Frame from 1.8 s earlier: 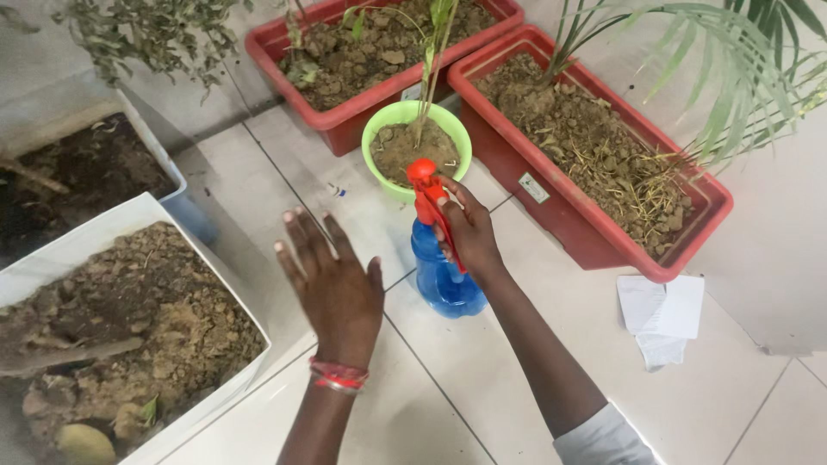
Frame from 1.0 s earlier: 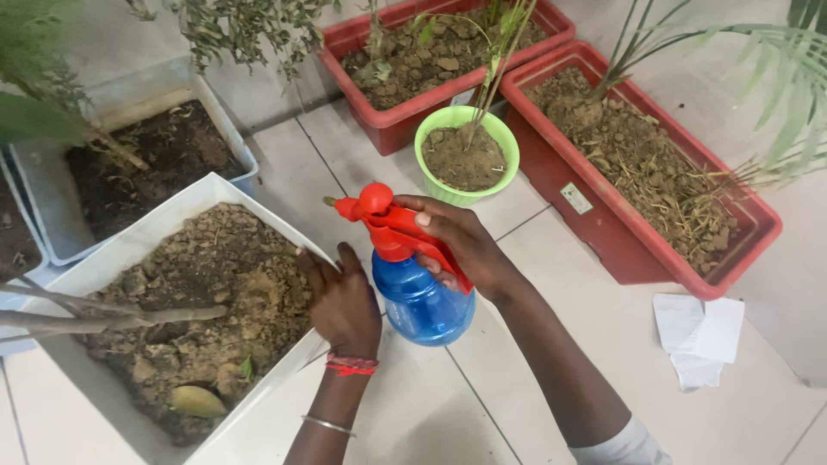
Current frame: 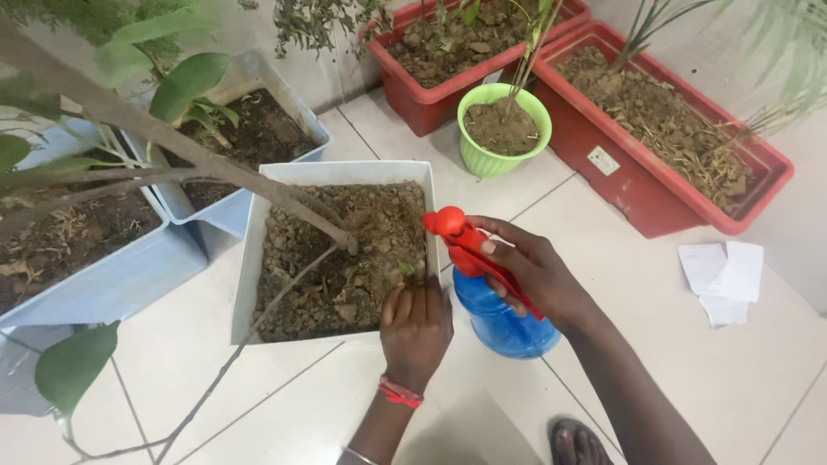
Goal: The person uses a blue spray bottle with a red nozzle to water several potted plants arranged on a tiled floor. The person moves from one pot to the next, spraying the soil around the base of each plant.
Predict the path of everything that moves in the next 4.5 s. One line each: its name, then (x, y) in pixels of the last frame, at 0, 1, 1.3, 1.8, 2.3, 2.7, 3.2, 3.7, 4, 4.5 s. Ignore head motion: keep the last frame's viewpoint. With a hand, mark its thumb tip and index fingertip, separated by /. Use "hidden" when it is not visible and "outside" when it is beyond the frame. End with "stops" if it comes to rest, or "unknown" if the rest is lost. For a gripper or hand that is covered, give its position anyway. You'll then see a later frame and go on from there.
blue spray bottle with red nozzle: (494, 294) (463, 357) (468, 373) (446, 398) (450, 395) (436, 400) (423, 402) (489, 315) (433, 345) (397, 327)
white square planter with small tree: (339, 256) (330, 283) (337, 271) (327, 260) (398, 262) (383, 257) (403, 258) (405, 191) (410, 188) (418, 196)
left hand: (446, 288)/(433, 278) (420, 384)/(413, 342) (382, 351)/(411, 324) (412, 354)/(404, 319) (414, 358)/(424, 322) (409, 363)/(418, 327) (390, 381)/(403, 348) (458, 255)/(468, 227) (417, 310)/(424, 274) (348, 304)/(361, 273)
right hand: (487, 243)/(466, 222) (392, 375)/(423, 307) (424, 262)/(435, 277) (371, 186)/(384, 176) (480, 233)/(496, 231) (467, 248)/(472, 229) (419, 345)/(444, 300) (481, 234)/(478, 196) (450, 255)/(474, 224) (398, 272)/(431, 260)

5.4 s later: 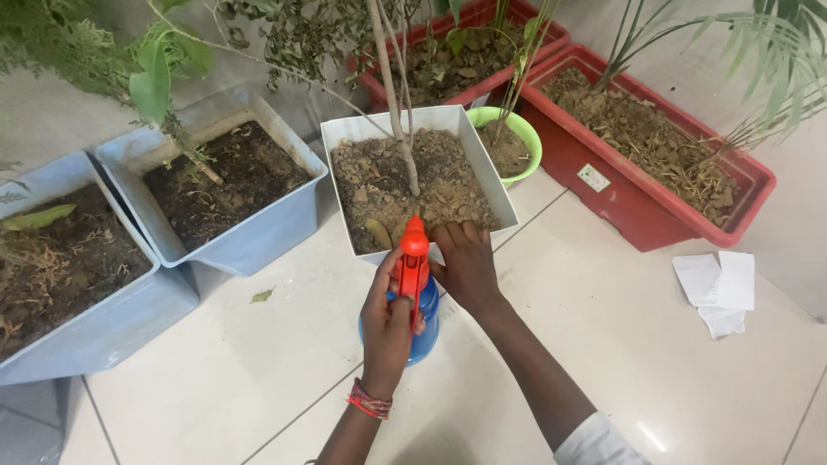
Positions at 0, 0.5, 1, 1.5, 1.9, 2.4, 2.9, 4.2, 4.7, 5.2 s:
blue spray bottle with red nozzle: (413, 300) (398, 296) (406, 308) (409, 295) (431, 295) (427, 295) (428, 293) (424, 305) (407, 316) (255, 285)
left hand: (404, 298)/(403, 251) (430, 275)/(413, 242) (389, 289)/(394, 244) (385, 284)/(390, 240) (409, 252)/(389, 252) (405, 252)/(398, 249) (409, 293)/(403, 239) (419, 293)/(406, 247) (405, 300)/(403, 244) (265, 257)/(240, 211)
right hand: (425, 258)/(431, 236) (448, 278)/(423, 288) (445, 283)/(422, 292) (420, 297)/(406, 299) (462, 283)/(442, 296) (447, 287)/(430, 291) (449, 291)/(432, 296) (439, 271)/(426, 287) (435, 270)/(417, 288) (275, 222)/(268, 258)

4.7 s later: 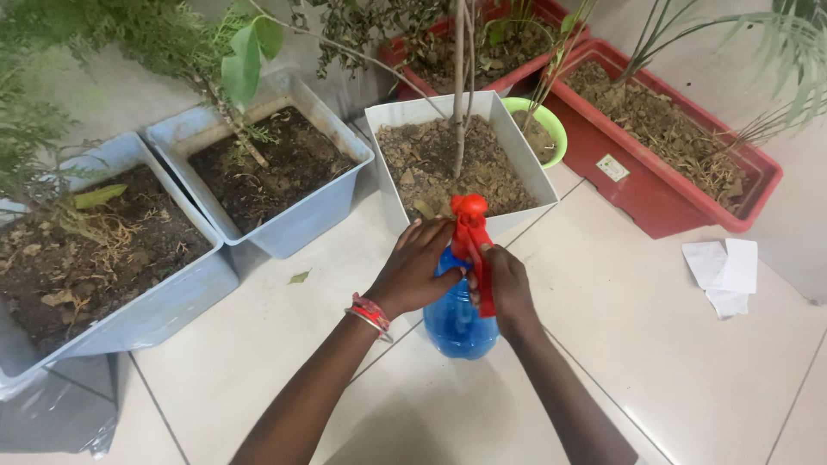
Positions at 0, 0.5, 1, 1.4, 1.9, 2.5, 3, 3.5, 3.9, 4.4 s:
blue spray bottle with red nozzle: (461, 287) (323, 257) (308, 266) (317, 254) (320, 249) (307, 263) stops
left hand: (459, 272)/(455, 218) (328, 231)/(303, 187) (306, 255)/(285, 207) (303, 247)/(284, 210) (301, 245)/(283, 209) (306, 245)/(280, 212) (313, 246)/(284, 214) stops
right hand: (489, 241)/(469, 260) (342, 196)/(332, 232) (309, 225)/(309, 246) (302, 229)/(310, 248) (309, 232)/(312, 250) (311, 226)/(302, 246) stops

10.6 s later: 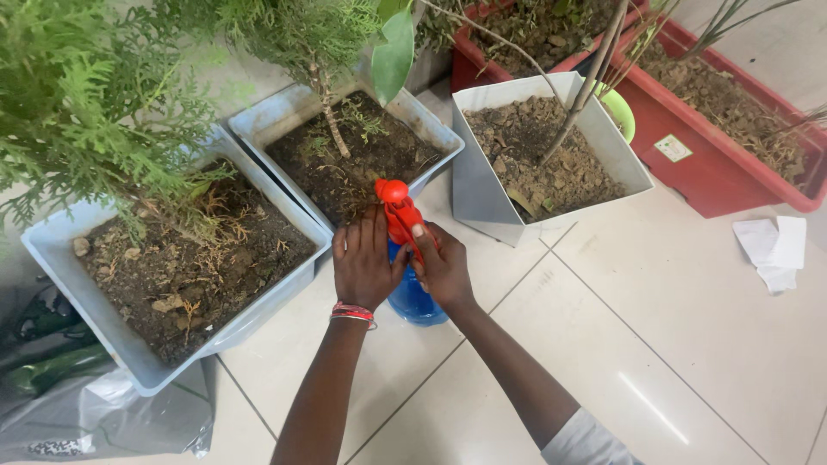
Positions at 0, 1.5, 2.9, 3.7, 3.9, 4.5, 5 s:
blue spray bottle with red nozzle: (410, 262) (414, 263) (413, 260) (274, 402) (271, 403) (265, 405) (265, 387)
left hand: (409, 243)/(378, 204) (412, 243)/(380, 205) (410, 237)/(381, 199) (276, 384)/(215, 346) (276, 384)/(217, 348) (277, 380)/(225, 342) (273, 380)/(222, 340)
right hand: (419, 228)/(409, 248) (423, 228)/(412, 248) (425, 215)/(412, 239) (282, 370)/(273, 386) (280, 374)/(272, 394) (278, 371)/(264, 396) (283, 376)/(268, 392)

